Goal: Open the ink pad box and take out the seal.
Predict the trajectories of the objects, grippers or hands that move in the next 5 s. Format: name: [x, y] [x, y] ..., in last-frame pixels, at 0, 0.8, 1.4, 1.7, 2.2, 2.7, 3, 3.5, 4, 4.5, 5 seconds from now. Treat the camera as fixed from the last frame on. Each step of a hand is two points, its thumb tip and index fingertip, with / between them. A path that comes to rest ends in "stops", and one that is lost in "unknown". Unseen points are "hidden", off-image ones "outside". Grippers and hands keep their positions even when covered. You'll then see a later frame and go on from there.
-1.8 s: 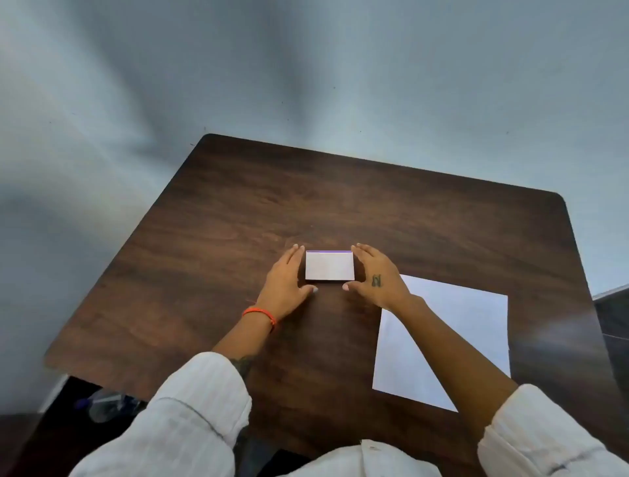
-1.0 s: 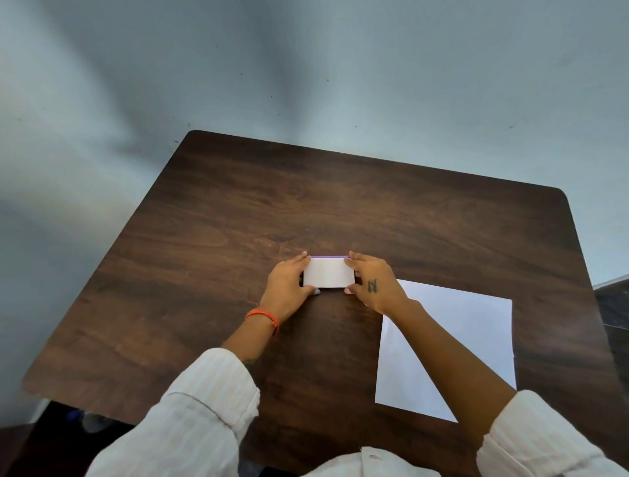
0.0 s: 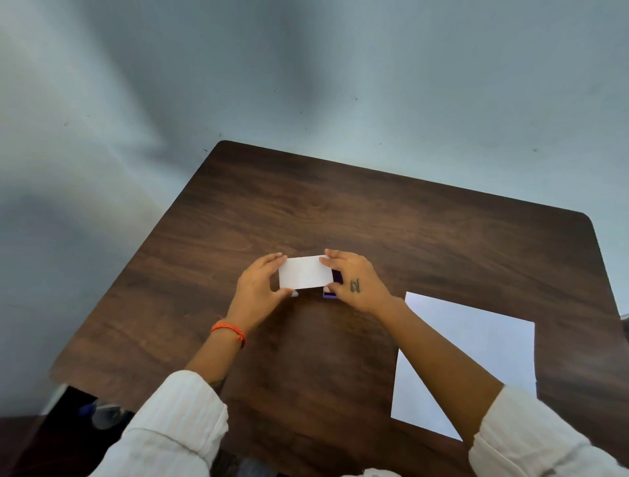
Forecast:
white ink pad lid: [306, 272] [287, 295] [279, 295] stops
pink seal stamp: hidden [390, 310] [390, 310] [391, 309] [398, 305] [399, 310] [399, 308] [400, 310] [397, 309] [423, 307] [437, 323]
round pink seal cap: hidden hidden hidden hidden [388, 306] [388, 311] [388, 307] [389, 309] [390, 308] [388, 312] [379, 320]
left hand: [294, 290]/[283, 253] [277, 314]/[265, 277] [382, 332]/[379, 291] [386, 325]/[384, 301] [386, 310]/[383, 291] [390, 314]/[390, 300] [393, 312]/[391, 299] [394, 313]/[392, 299] [394, 313]/[392, 298] [388, 316]/[388, 300] [379, 324]/[378, 307]
right hand: [325, 286]/[323, 253] [307, 306]/[300, 279] [388, 309]/[399, 291] [385, 309]/[391, 302] [396, 302]/[400, 298] [393, 313]/[400, 300] [398, 303]/[402, 301] [394, 306]/[400, 296] [400, 300]/[399, 302] [424, 303]/[426, 297] [440, 319]/[440, 312]

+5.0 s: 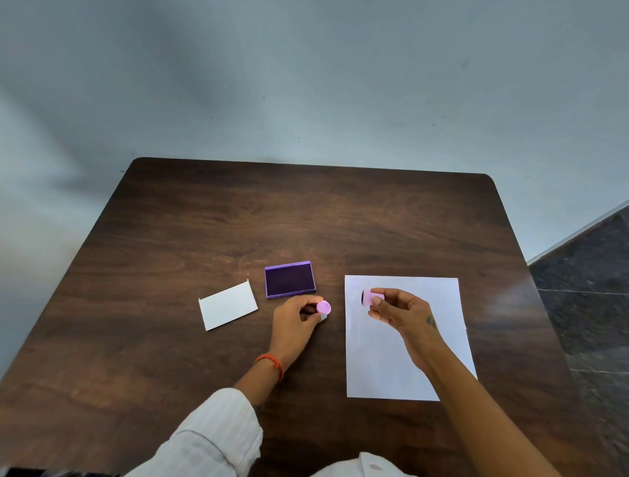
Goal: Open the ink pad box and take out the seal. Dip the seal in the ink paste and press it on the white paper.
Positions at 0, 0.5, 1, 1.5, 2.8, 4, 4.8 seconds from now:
pink seal stamp: [371, 298] [365, 289] [288, 275] [279, 288] [275, 283] [280, 270] [284, 280]
left hand: [324, 311]/[321, 296] [293, 297]/[282, 274] [283, 296]/[263, 253] [281, 293]/[268, 257] stops
right hand: [373, 294]/[372, 287] [367, 288]/[364, 282] [286, 274]/[287, 263] [280, 296]/[274, 276] [275, 294]/[272, 278] [281, 271]/[279, 266] [282, 283]/[282, 272]

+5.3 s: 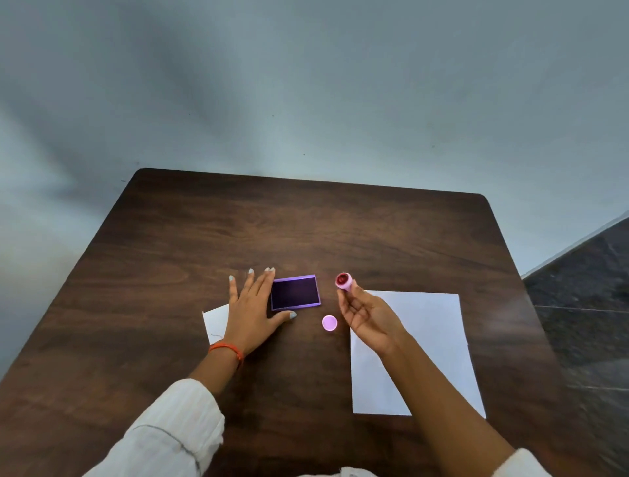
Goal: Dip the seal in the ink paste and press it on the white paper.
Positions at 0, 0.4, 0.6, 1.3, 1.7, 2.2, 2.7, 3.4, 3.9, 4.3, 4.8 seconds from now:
pink seal stamp: [344, 281] [392, 306] [397, 306] [386, 296] [375, 297] [372, 299] [370, 299] [369, 300] [406, 282] [408, 304] [377, 329]
left hand: [294, 307]/[272, 264] [353, 329]/[345, 285] [366, 327]/[361, 286] [364, 330]/[354, 284] [365, 329]/[353, 284] [365, 328]/[354, 283] [364, 329]/[354, 284] [365, 329]/[355, 284] [364, 328]/[354, 283] [359, 325]/[348, 279] [335, 338]/[324, 302]
right hand: [347, 285]/[340, 280] [394, 310]/[384, 305] [399, 311]/[393, 303] [381, 295]/[385, 289] [375, 304]/[373, 294] [373, 306]/[372, 292] [371, 304]/[369, 292] [371, 310]/[370, 299] [403, 284]/[403, 277] [410, 304]/[405, 297] [378, 328]/[372, 321]

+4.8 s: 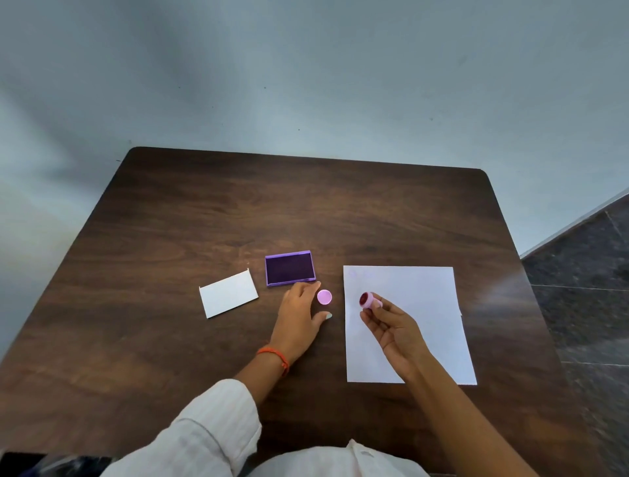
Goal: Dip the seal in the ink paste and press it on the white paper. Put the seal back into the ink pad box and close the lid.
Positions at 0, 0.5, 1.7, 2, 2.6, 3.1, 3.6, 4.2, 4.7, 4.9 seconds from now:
pink seal stamp: [370, 301] [364, 306] [341, 304] [341, 302] [341, 303] [341, 304] [341, 304] [341, 302] [341, 301] [342, 295]
left hand: [329, 311]/[319, 277] [328, 302]/[322, 286] [331, 310]/[335, 295] [332, 308]/[334, 295] [335, 309]/[334, 297] [334, 310]/[333, 296] [334, 310]/[333, 296] [334, 309]/[332, 294] [334, 308]/[332, 291] [325, 312]/[318, 282]
right hand: [371, 301]/[365, 293] [366, 306]/[361, 299] [335, 302]/[339, 290] [336, 301]/[338, 290] [334, 296]/[338, 292] [337, 299]/[339, 292] [338, 300]/[341, 294] [336, 300]/[342, 290] [330, 301]/[335, 293] [333, 293]/[339, 288]

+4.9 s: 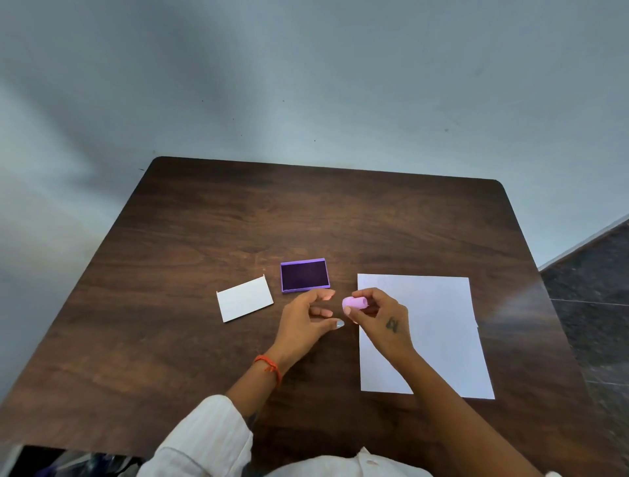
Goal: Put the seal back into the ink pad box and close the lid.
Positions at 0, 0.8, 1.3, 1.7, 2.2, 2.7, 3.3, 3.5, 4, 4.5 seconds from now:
white ink pad lid: [245, 299] [245, 299] [245, 299] [245, 299] [259, 286] [303, 278] stops
pink seal stamp: [357, 303] [341, 308] stops
left hand: [340, 320]/[332, 290] [316, 315]/[308, 288] [250, 312]/[223, 275] [248, 316]/[223, 280] [253, 300]/[240, 267] [296, 291]/[284, 256] [298, 286]/[290, 253] stops
right hand: [348, 301]/[353, 295] [329, 302]/[344, 281] [269, 301]/[273, 266] [260, 308]/[252, 270] [274, 293]/[266, 259] [316, 288]/[314, 256] stops

